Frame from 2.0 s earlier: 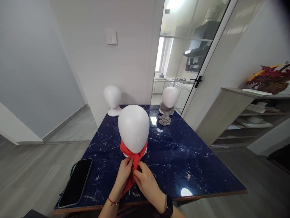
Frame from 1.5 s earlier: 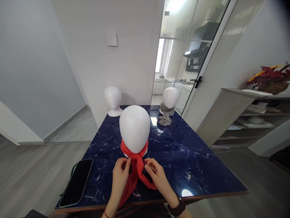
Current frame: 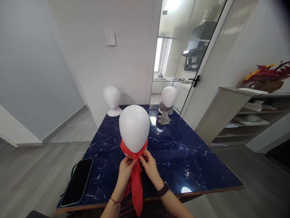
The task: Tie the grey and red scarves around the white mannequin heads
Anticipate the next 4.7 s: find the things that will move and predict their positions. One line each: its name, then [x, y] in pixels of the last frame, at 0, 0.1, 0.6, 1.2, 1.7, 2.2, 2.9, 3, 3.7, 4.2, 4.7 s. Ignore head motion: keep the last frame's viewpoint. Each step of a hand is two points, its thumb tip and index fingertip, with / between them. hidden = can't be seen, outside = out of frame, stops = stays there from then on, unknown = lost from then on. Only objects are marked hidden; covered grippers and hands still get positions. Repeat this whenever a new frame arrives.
white mannequin head: [134, 129] [134, 129] [134, 129] [176, 117] [184, 112] [183, 111] stops
coral red scarf: [136, 161] [136, 161] [136, 161] [177, 148] [187, 133] [185, 131] [182, 127] [182, 127] [184, 129] stops
left hand: [138, 159]/[136, 158] [137, 159]/[136, 157] [125, 145]/[127, 142] [183, 163]/[170, 146] [176, 152]/[178, 152] [174, 150]/[174, 153] [172, 152]/[175, 154] [172, 152]/[175, 154] [165, 145]/[167, 144] [132, 140]/[134, 138] [133, 143]/[135, 141]
right hand: [140, 156]/[140, 155] [141, 156]/[141, 155] [147, 144]/[144, 142] [185, 135]/[185, 132] [192, 125]/[192, 124] unknown

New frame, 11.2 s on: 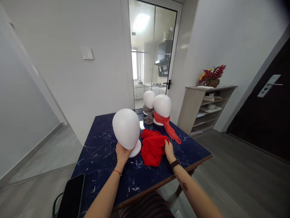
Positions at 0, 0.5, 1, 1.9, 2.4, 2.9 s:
deep red scarf: [154, 144] [153, 146] [156, 144] [156, 149] [150, 166] [143, 155]
left hand: [134, 146]/[123, 139] [134, 146]/[123, 139] [134, 147]/[124, 141] [146, 172]/[139, 158] [110, 176]/[108, 171] [87, 178]/[85, 173]

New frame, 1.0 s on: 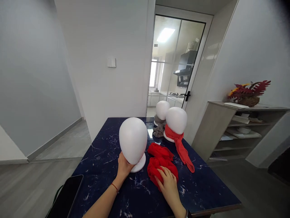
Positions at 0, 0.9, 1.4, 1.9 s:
deep red scarf: [161, 163] [160, 172] [149, 191] [143, 174]
left hand: [136, 160]/[127, 150] [142, 196]/[139, 176] [103, 189]/[103, 182] [82, 183]/[82, 177]
right hand: [158, 175]/[156, 169] [143, 203]/[138, 191] [158, 199]/[148, 183] [180, 154]/[179, 148]

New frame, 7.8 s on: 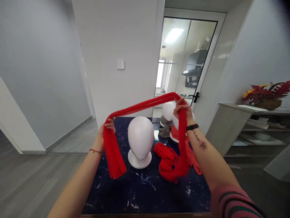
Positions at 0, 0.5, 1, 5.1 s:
deep red scarf: [156, 101] [163, 153] [154, 162] [154, 159]
left hand: [110, 121]/[111, 117] [119, 142]/[123, 138] [136, 163]/[137, 159] [137, 166]/[134, 166]
right hand: [181, 101]/[175, 100] [161, 132]/[159, 131] [150, 157]/[149, 156] [178, 139]/[176, 140]

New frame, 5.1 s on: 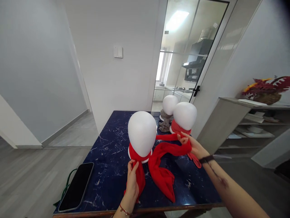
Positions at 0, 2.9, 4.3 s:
deep red scarf: [155, 154] [161, 175] [148, 158]
right hand: [180, 134]/[178, 135] [245, 215]/[222, 173] [183, 165]/[179, 159]

